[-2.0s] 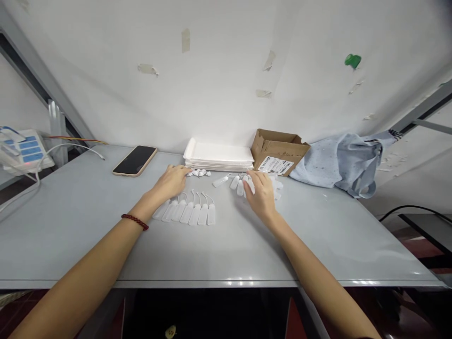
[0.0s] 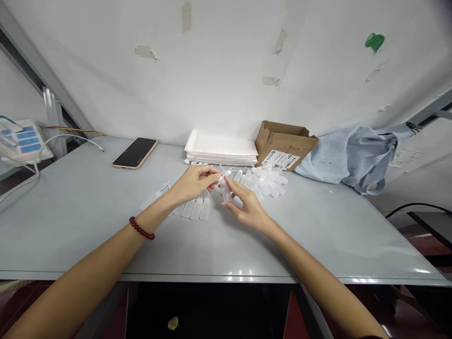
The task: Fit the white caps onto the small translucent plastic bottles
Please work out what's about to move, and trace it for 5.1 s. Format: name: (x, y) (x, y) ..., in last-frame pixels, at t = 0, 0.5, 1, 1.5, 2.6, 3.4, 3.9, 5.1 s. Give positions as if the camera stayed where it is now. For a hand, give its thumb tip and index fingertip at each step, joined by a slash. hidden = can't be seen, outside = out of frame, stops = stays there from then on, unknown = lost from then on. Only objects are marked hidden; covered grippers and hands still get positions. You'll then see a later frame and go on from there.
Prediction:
small translucent plastic bottle: (225, 191) (228, 190) (228, 190) (228, 192) (234, 186) (235, 195) stops
small white cap: (220, 179) (221, 184) (223, 186) (224, 189) (227, 182) (230, 193) stops
left hand: (222, 176)/(224, 179) (223, 181)/(224, 185) (224, 185)/(227, 186) (224, 188)/(226, 192) (228, 183)/(229, 182) (232, 196)/(235, 194) (232, 196)/(233, 194) (234, 198)/(230, 203)
right hand: (224, 202)/(220, 174) (228, 198)/(219, 177) (227, 194)/(220, 183) (228, 195)/(219, 192) (232, 189)/(234, 180) (233, 187)/(231, 197) (231, 188)/(230, 199) (235, 188)/(236, 199)

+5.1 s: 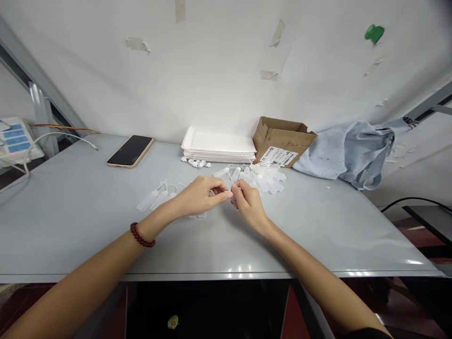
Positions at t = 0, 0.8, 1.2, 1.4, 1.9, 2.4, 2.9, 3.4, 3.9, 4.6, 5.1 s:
small translucent plastic bottle: (234, 196) (235, 200) (235, 201) (233, 195) (253, 174) hidden hidden hidden hidden hidden hidden
small translucent plastic bottle: (202, 214) (202, 214) (202, 214) (202, 214) (202, 214) (202, 214) (202, 207) (202, 209) (216, 193) stops
small white cap: hidden hidden hidden hidden hidden hidden hidden hidden (209, 163) (215, 174) (213, 177)
left hand: (232, 195)/(228, 201) (232, 197)/(227, 205) (231, 198)/(229, 202) (226, 189)/(223, 194) (196, 169)/(198, 167) (205, 169)/(210, 168) (202, 173)/(210, 173) (205, 174)/(212, 175) (211, 164)/(211, 165) (221, 173)/(219, 179) (219, 176)/(217, 181)
right hand: (232, 185)/(234, 197) (230, 192)/(236, 199) (228, 196)/(236, 201) (229, 185)/(233, 195) (246, 173)/(246, 168) (227, 185)/(222, 180) (193, 225)/(197, 195) (197, 223)/(198, 202) (212, 203)/(212, 182) (216, 202)/(213, 179) (218, 201)/(214, 182)

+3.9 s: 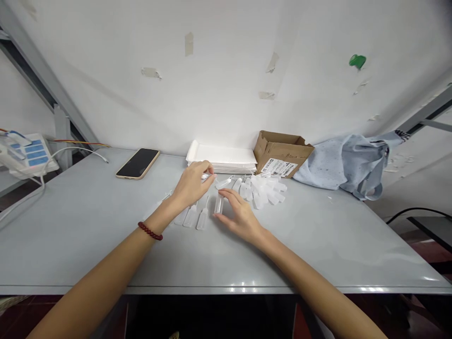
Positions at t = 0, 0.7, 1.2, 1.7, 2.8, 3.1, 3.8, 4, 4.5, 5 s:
small translucent plastic bottle: (219, 204) (220, 204) (220, 204) (221, 205) (223, 202) (225, 198) (230, 202) (230, 200) (232, 203) (233, 202)
small white cap: (213, 175) (218, 185) (216, 188) (217, 190) (219, 190) (220, 188) (222, 190) (223, 189) (224, 193) (227, 196)
left hand: (214, 175)/(214, 176) (224, 185)/(222, 190) (222, 187)/(220, 192) (223, 191)/(218, 196) (226, 186)/(221, 192) (224, 185)/(223, 188) (225, 191)/(226, 181) (225, 189)/(228, 183) (226, 195)/(226, 187) (231, 199)/(231, 190)
right hand: (215, 214)/(215, 193) (219, 212)/(216, 191) (221, 212)/(218, 194) (223, 211)/(216, 194) (222, 214)/(221, 192) (224, 210)/(220, 190) (230, 200)/(230, 189) (229, 199)/(234, 190) (231, 198)/(229, 194) (231, 191)/(228, 201)

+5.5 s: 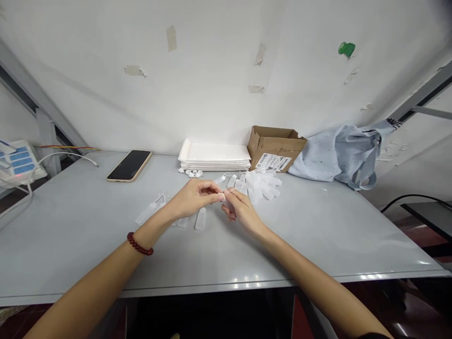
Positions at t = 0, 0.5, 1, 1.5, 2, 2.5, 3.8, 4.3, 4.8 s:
small translucent plastic bottle: (227, 201) (226, 199) (227, 201) (228, 199) (228, 200) (228, 202) (237, 189) (222, 201) (220, 197)
left hand: (225, 196)/(225, 197) (226, 196)/(221, 204) (227, 201)/(229, 202) (228, 200)/(217, 211) (227, 201)/(222, 210) (228, 200)/(228, 203) (193, 178)/(200, 175) (194, 180)/(201, 181) (194, 176)/(199, 172)

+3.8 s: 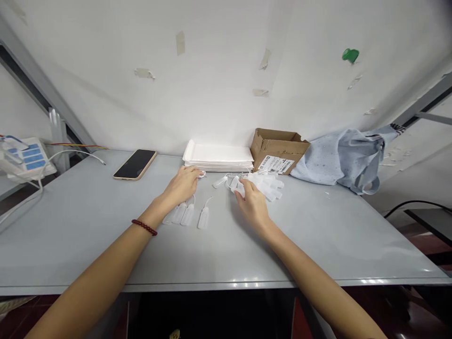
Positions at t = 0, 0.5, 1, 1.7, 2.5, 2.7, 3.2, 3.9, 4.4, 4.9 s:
small translucent plastic bottle: (240, 189) (226, 200) (224, 197) (224, 197) (224, 197) (224, 197) (224, 197) hidden hidden hidden
small translucent plastic bottle: (203, 218) (203, 218) (202, 219) (211, 212) (230, 197) (233, 198) (239, 197) (237, 199) (235, 202) (233, 204)
small white cap: hidden hidden hidden (203, 174) (224, 179) (229, 185) (233, 191) (233, 195) (232, 199) (229, 201)
left hand: (197, 178)/(204, 175) (197, 180)/(204, 181) (197, 176)/(203, 172) (200, 182)/(204, 182) (227, 183)/(225, 177) (231, 186)/(229, 181) (234, 191)/(232, 186) (237, 195)/(234, 197) (233, 199)/(234, 199) (233, 203)/(233, 203)
right hand: (238, 191)/(238, 180) (230, 194)/(225, 194) (197, 231)/(201, 206) (211, 223)/(206, 199) (229, 205)/(229, 196) (229, 205)/(231, 197) (238, 194)/(239, 196) (237, 196)/(238, 201) (232, 196)/(235, 201) (229, 190)/(232, 197)

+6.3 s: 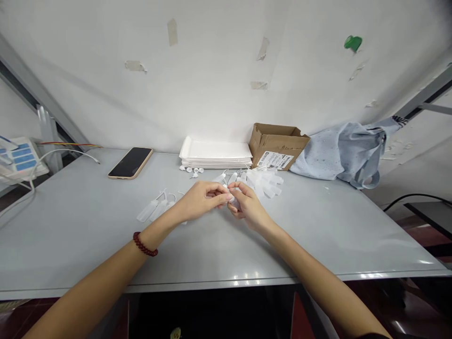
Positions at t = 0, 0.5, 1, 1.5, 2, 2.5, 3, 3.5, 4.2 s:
small translucent plastic bottle: (232, 200) (232, 205) (232, 200) (232, 202) (236, 196) (234, 198) (232, 202) (232, 201) (239, 184)
left hand: (233, 197)/(231, 202) (231, 201)/(228, 210) (232, 197)/(224, 209) (231, 202)/(231, 205) (231, 192)/(226, 201) (233, 195)/(228, 210) (229, 201)/(227, 209) (229, 199)/(225, 205) (193, 179)/(201, 177)
right hand: (229, 189)/(231, 189) (226, 195)/(226, 194) (227, 191)/(228, 192) (226, 196)/(228, 198) (238, 184)/(237, 183) (235, 188)/(235, 186) (226, 189)/(228, 193) (228, 186)/(230, 191) (235, 193)/(233, 189)

